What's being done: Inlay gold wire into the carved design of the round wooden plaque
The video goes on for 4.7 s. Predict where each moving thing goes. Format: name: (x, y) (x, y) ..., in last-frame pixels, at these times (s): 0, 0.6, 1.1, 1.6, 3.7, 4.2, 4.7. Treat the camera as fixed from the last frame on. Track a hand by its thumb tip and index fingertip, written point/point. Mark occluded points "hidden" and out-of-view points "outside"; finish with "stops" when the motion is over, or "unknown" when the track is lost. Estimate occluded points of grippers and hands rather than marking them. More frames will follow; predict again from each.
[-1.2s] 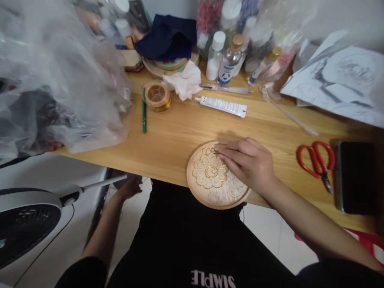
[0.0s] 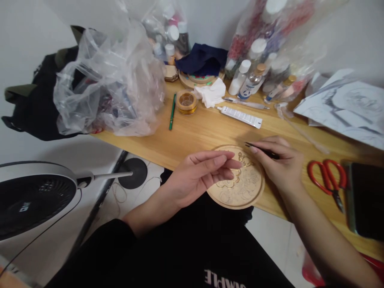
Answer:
dark metal tweezers: (263, 150) (265, 149) (268, 149) (267, 150) (243, 150) stops
left hand: (229, 160)/(233, 156) (149, 182)/(141, 179) (151, 174)/(152, 176) (151, 174)/(151, 176) unknown
right hand: (249, 148)/(250, 144) (252, 147)/(253, 142) (255, 147)/(254, 142) (253, 148)/(254, 143) (240, 152)/(236, 151) (244, 151)/(240, 149) (243, 152)/(240, 149)

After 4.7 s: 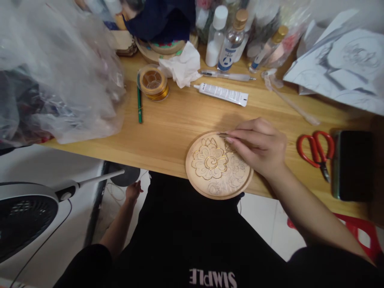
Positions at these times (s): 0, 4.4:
dark metal tweezers: (229, 136) (250, 133)
right hand: (227, 139)/(224, 137) (237, 131)/(234, 128)

